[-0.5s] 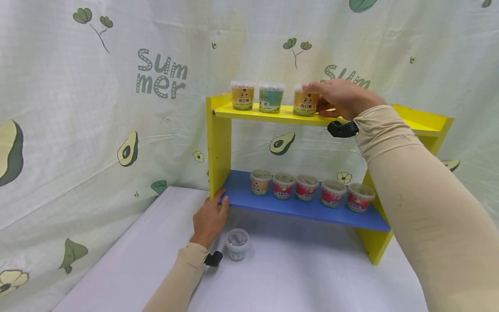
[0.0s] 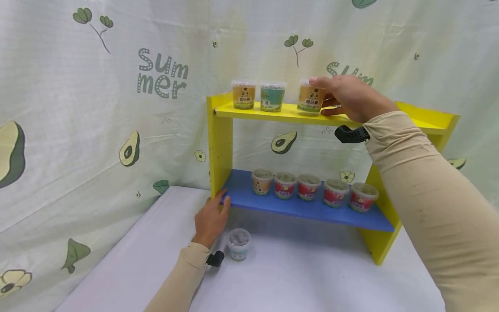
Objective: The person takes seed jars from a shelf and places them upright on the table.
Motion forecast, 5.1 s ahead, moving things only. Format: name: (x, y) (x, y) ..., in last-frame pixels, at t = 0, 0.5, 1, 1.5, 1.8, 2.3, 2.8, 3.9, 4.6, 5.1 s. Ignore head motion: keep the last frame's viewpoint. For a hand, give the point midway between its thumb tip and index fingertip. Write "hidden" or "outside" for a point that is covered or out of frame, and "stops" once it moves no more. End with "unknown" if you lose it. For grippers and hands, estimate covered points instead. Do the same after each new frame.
orange-label seed jar: (312, 96) (320, 93) (332, 87) (335, 87) (333, 97) (326, 116) (310, 155) (298, 198) (287, 215) (288, 220)
right hand: (313, 84) (323, 80) (337, 72) (344, 72) (343, 79) (336, 101) (320, 144) (306, 192) (292, 209) (291, 214)

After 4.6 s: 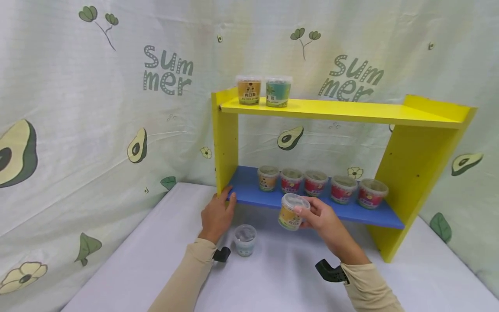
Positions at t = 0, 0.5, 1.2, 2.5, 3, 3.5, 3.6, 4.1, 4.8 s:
orange-label seed jar: (293, 212) (294, 217) (287, 224) (273, 242) stops
right hand: (298, 206) (297, 211) (291, 220) (276, 241) (275, 240) stops

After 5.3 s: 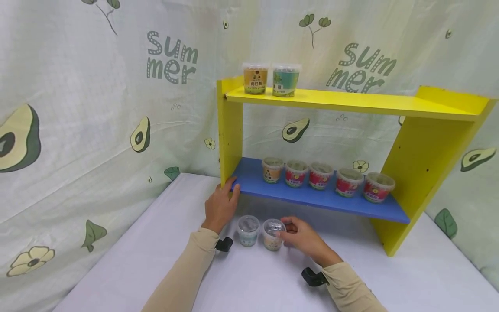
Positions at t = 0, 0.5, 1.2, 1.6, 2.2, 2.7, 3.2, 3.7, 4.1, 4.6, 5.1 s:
right hand: (280, 230) (280, 229) (290, 220) (295, 214) (297, 201) (302, 177) (307, 129) (322, 76) (319, 66) (309, 66) (298, 68)

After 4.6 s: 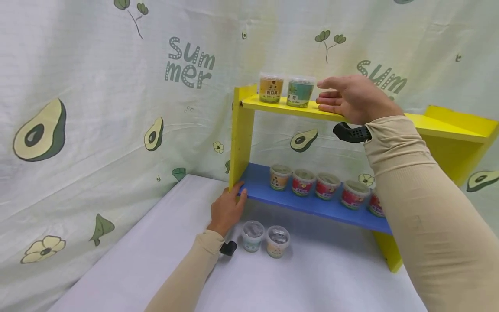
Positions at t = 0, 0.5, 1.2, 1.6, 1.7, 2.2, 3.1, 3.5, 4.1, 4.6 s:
teal-label seed jar: (300, 92) (300, 92) (300, 93) (299, 93) (300, 92) (305, 91) (317, 85) (329, 84) (342, 87) (349, 105)
right hand: (324, 79) (314, 80) (301, 83) (300, 84) (300, 84) (306, 82) (323, 71) (338, 69) (355, 71) (362, 90)

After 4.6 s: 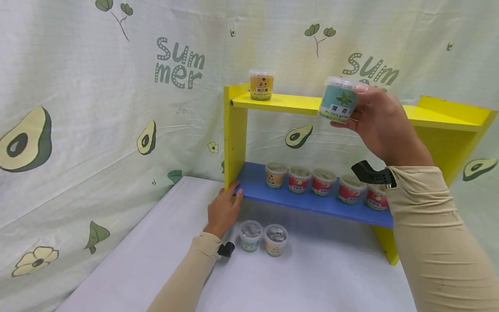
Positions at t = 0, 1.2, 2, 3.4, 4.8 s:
teal-label seed jar: (340, 100) (321, 177) (318, 202) (312, 223) (304, 244)
right hand: (351, 84) (330, 167) (326, 192) (320, 215) (312, 240)

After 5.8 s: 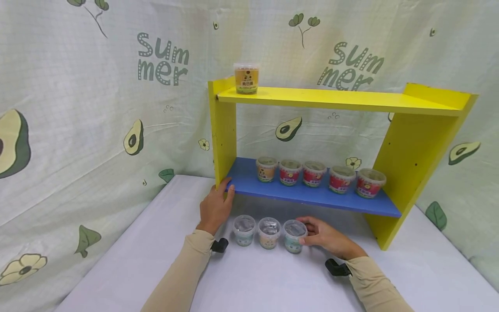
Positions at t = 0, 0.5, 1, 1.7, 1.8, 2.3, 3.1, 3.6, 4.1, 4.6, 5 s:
right hand: (300, 233) (300, 233) (301, 233) (311, 222) (312, 222) (315, 220) (314, 213) (312, 212) (306, 191) (303, 170) (299, 152)

